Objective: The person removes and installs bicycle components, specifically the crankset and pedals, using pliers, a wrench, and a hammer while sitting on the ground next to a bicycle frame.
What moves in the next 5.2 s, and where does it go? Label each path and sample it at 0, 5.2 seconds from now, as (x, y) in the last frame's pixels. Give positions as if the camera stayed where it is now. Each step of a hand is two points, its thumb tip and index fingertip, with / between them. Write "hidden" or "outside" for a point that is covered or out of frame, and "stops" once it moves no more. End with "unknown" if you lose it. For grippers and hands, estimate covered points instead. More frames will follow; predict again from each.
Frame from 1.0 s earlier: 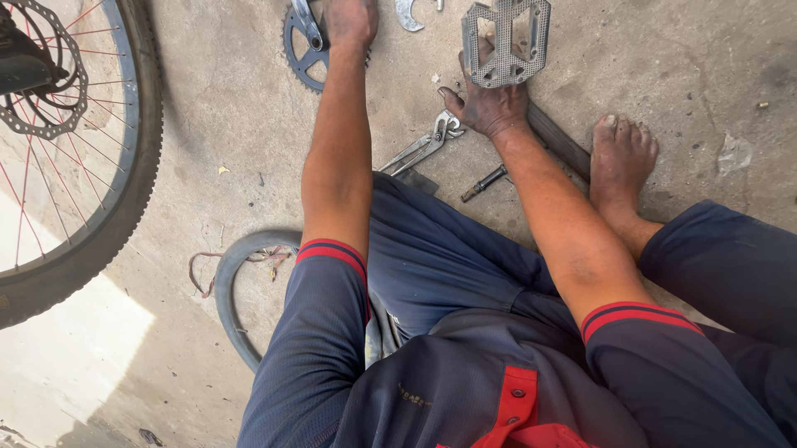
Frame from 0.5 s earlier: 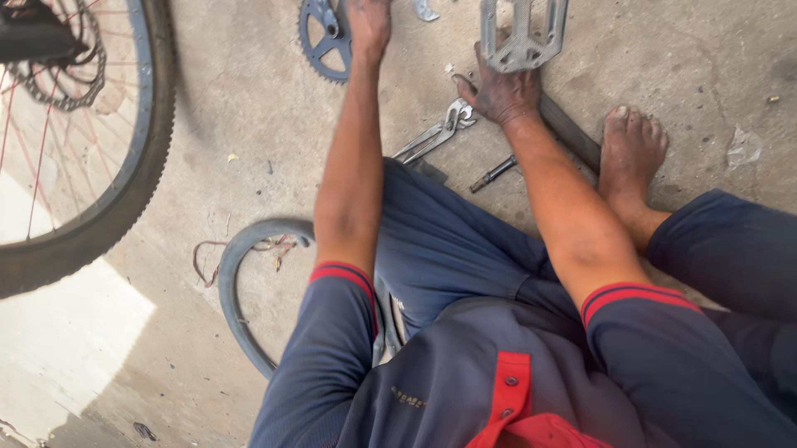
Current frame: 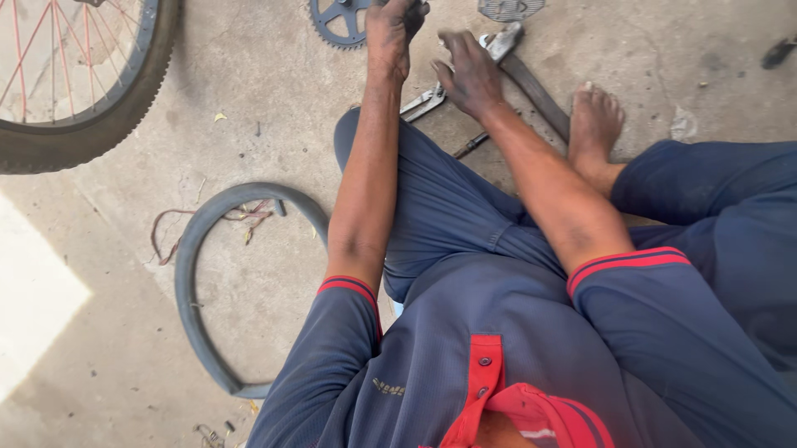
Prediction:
steel hammer with wooden handle: (529, 85) outside
right hand: (431, 59)/(439, 27) outside

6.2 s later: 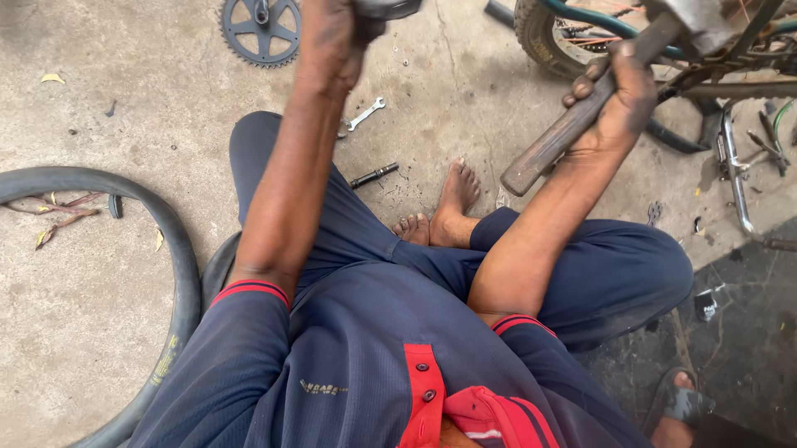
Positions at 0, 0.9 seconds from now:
steel hammer with wooden handle: (600, 97) (522, 96)
black crank arm with platform pedal: (380, 12) (493, 94)
left hand: outside (521, 70)/(527, 64)
right hand: (628, 46)/(617, 48) (546, 38)/(551, 23)

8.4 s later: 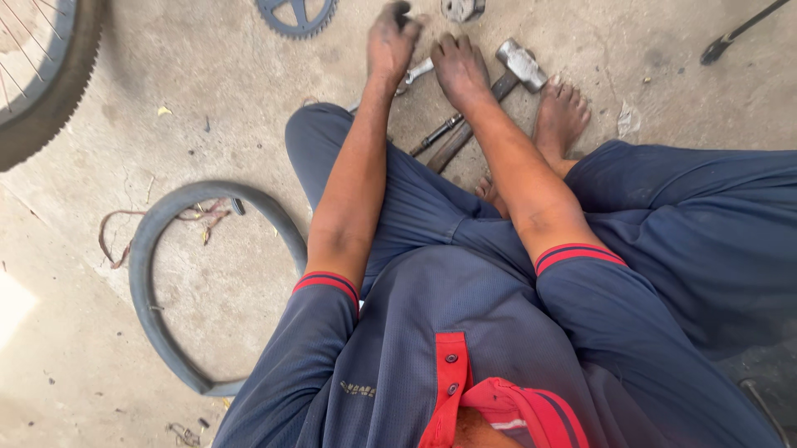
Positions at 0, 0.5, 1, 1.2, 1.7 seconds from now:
black crank arm with platform pedal: (462, 10) outside outside outside outside
right hand: (441, 57)/(428, 35) (469, 58)/(470, 50) (473, 60)/(473, 50) (474, 66)/(471, 50) (462, 57)/(465, 48)

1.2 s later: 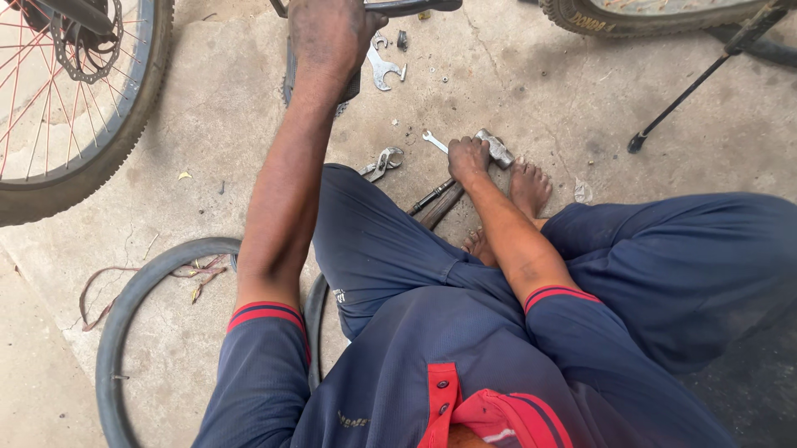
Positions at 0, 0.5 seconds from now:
black crank arm with platform pedal: (349, 44) (357, 63)
left hand: (381, 20)/(355, 7) (395, 38)/(367, 36)

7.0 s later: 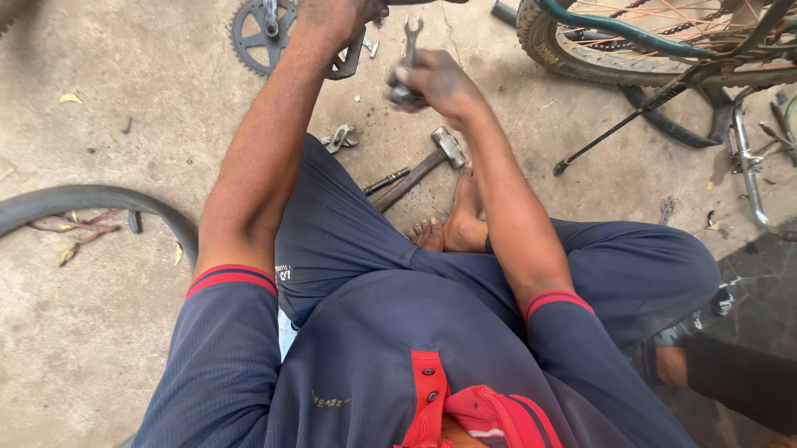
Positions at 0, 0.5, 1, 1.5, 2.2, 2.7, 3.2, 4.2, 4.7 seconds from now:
small silver open-ended wrench: (408, 57) (486, 3) (415, 18) (416, 60) outside (454, 17) (459, 36) hidden hidden
black crank arm with platform pedal: (351, 35) (352, 33) (350, 31) (354, 32) (358, 22) (356, 5) (353, 12) hidden hidden
left hand: (386, 8)/outside (390, 12)/(369, 7) (385, 2)/outside (387, 8)/(364, 4) (384, 13)/(358, 13) (384, 6)/outside (383, 2)/outside unknown
right hand: (407, 54)/(400, 57) (485, 7)/(483, 12) outside/(397, 5) (404, 72)/(413, 86) outside/(477, 9) (448, 14)/(443, 33) (461, 12)/(453, 33) unknown

